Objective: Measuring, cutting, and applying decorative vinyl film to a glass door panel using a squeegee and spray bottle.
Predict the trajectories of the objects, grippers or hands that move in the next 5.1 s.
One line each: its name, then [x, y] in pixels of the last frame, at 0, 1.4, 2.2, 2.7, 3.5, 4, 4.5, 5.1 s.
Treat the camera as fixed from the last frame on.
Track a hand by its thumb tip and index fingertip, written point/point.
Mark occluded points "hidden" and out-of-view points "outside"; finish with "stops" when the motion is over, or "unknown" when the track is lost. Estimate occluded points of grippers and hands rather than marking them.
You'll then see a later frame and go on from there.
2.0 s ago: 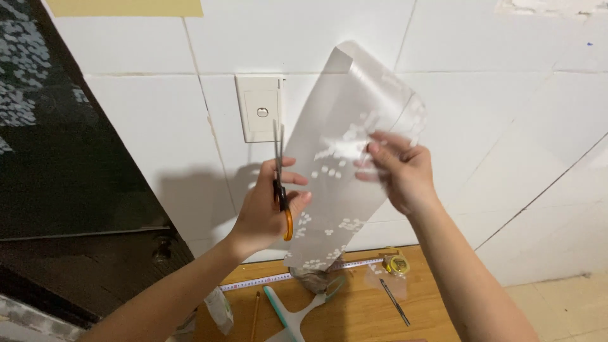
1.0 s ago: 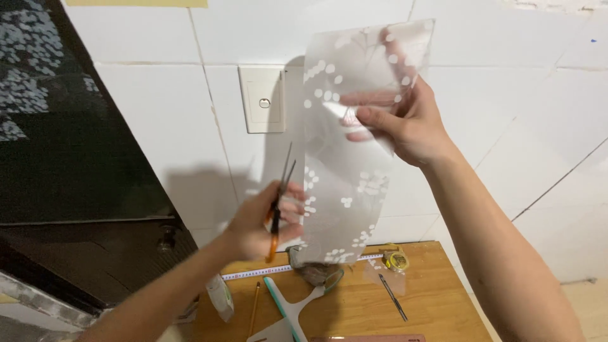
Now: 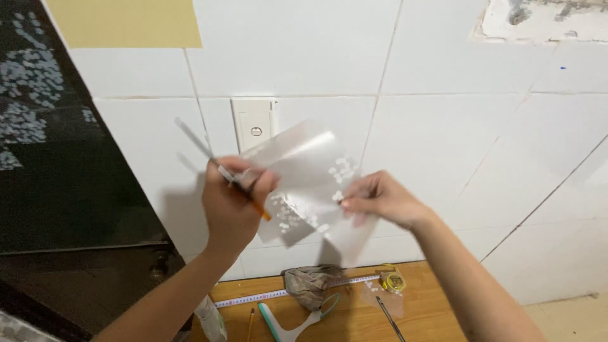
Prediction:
orange-handled scissors: [231, 177] [285, 303] [239, 295] [248, 204] [247, 181] [242, 199] [252, 199] [259, 203]
frosted floral vinyl film piece: [309, 190] [342, 232] [337, 240] [310, 228] [311, 225] [320, 240] [318, 245] [321, 239]
left hand: [269, 172]/[244, 167] [310, 310]/[311, 288] [267, 290]/[258, 265] [289, 211]/[268, 184] [294, 187]/[271, 172] [284, 198]/[263, 184] [288, 200]/[280, 194] [292, 203]/[284, 193]
right hand: [341, 207]/[338, 200] [342, 221]/[356, 223] [346, 228]/[341, 224] [327, 247]/[323, 238] [325, 216]/[330, 198] [355, 189]/[355, 186] [351, 192]/[342, 202] [365, 175]/[353, 193]

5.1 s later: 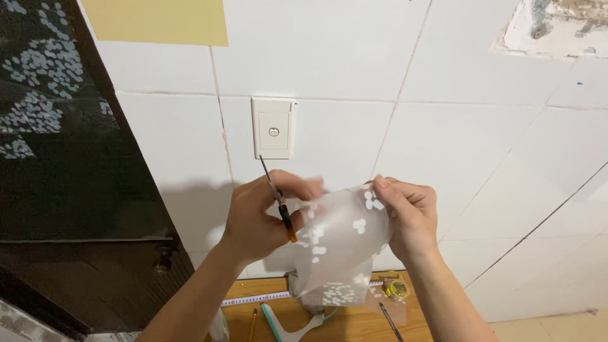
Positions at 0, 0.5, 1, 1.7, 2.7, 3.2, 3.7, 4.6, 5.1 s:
orange-handled scissors: [281, 203] [273, 184] [272, 178] [265, 170] [267, 168] [279, 172] [283, 178] [257, 186] [251, 258]
frosted floral vinyl film piece: [339, 242] [342, 248] [331, 246] [332, 239] [325, 243] [334, 243] [339, 242] [361, 224] [378, 226]
left hand: [313, 205]/[307, 195] [309, 203]/[299, 189] [305, 202]/[296, 184] [304, 192]/[286, 172] [307, 190]/[288, 175] [310, 192]/[299, 176] [317, 198]/[304, 185] [283, 201]/[295, 179] [243, 255]/[281, 292]
right hand: [383, 181]/[370, 198] [358, 205]/[349, 201] [348, 199]/[339, 202] [365, 184]/[379, 190] [357, 190]/[354, 193] [348, 194]/[347, 196] [355, 187]/[348, 187] [381, 181]/[377, 191] [404, 181]/[402, 194]

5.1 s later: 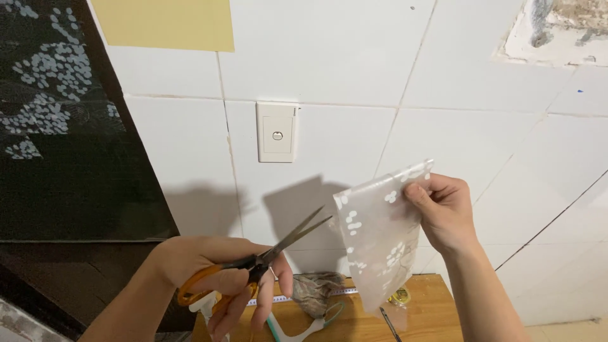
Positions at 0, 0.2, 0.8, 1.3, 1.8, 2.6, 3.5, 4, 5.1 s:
orange-handled scissors: [258, 261] [262, 260] [271, 257] [271, 258] [271, 258] [276, 257] [274, 257] [274, 258] [269, 255]
frosted floral vinyl film piece: [382, 231] [380, 233] [372, 240] [369, 241] [366, 241] [361, 247] [348, 251] [342, 254] [336, 257]
left hand: [252, 258]/[287, 295] [256, 272]/[287, 293] [273, 271]/[295, 291] [274, 279]/[293, 292] [272, 275]/[296, 289] [279, 279]/[297, 291] [277, 281]/[291, 287] [278, 290]/[287, 296] [269, 282]/[269, 294]
right hand: [408, 186]/[406, 199] [408, 191]/[403, 200] [392, 201]/[387, 210] [388, 203]/[383, 211] [383, 203]/[380, 210] [375, 210]/[375, 221] [362, 215]/[363, 226] [354, 222]/[354, 230] [346, 226]/[346, 233]

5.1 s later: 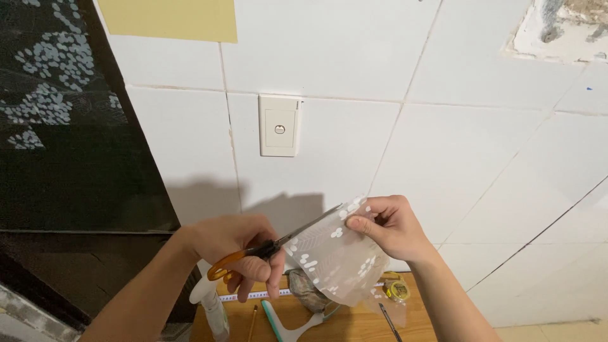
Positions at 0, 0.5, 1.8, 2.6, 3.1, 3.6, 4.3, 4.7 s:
orange-handled scissors: [270, 248] [270, 248] [291, 238] [290, 266] [305, 280] [302, 258] hidden hidden
frosted floral vinyl film piece: [337, 252] [337, 252] [340, 253] [341, 254] [356, 272] [339, 262] [354, 223] [360, 244]
left hand: [269, 275]/[269, 287] [258, 282]/[270, 240] [297, 255]/[280, 241] [297, 296]/[283, 275] [316, 300]/[292, 283] [312, 277]/[286, 265] [286, 334]/[282, 336] [304, 323]/[292, 318]
right hand: [348, 221]/[347, 228] [348, 221]/[348, 229] [342, 217]/[342, 226] [359, 227]/[354, 229] [361, 236]/[363, 241] [348, 226]/[351, 234] [377, 178]/[408, 216] [365, 197]/[363, 205]

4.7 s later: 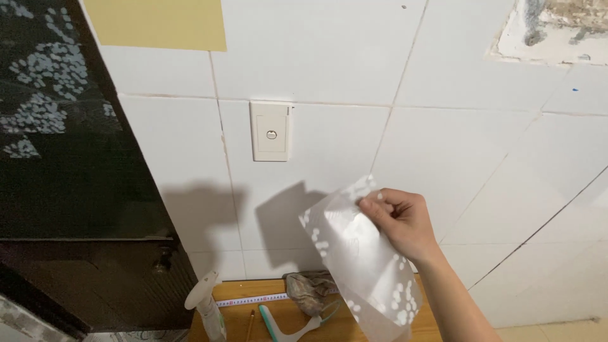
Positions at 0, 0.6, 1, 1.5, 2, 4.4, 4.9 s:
frosted floral vinyl film piece: [356, 247] [300, 248] [297, 239] [327, 246] [344, 268] hidden outside
frosted floral vinyl film strip: hidden [373, 294] [338, 341] outside stops
left hand: [303, 327]/[292, 322] [268, 230]/[271, 230] [268, 235]/[270, 231] [268, 243]/[270, 239] [281, 268]/[287, 260] unknown
right hand: [361, 200]/[359, 209] [353, 233]/[377, 253] [330, 281]/[325, 297] [359, 250]/[362, 247] [381, 277]/[383, 276] unknown

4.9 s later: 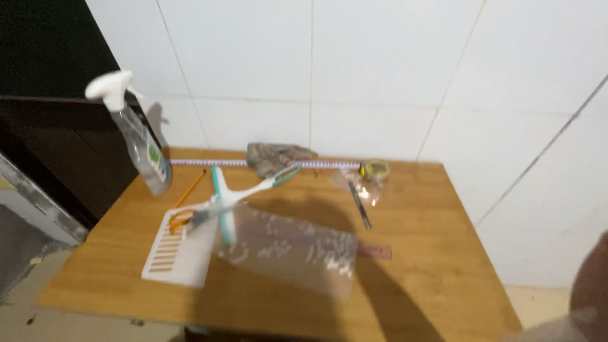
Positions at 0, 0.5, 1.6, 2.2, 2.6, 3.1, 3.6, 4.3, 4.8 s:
orange-handled scissors: [199, 218] [199, 218] [199, 218] [199, 218] [207, 228] [223, 207] [256, 204] [277, 208] [277, 207]
frosted floral vinyl film piece: [561, 328] [302, 238] [328, 183] [352, 165] [354, 164] [372, 155] [371, 161] [365, 169] [365, 169]
right hand: outside [390, 175]/[364, 206] [344, 195]/[346, 194] [365, 189]/[368, 189] [364, 187]/[367, 185] [381, 174]/[383, 173] [382, 184]/[381, 183] [376, 189]/[376, 188] [375, 190]/[375, 189]

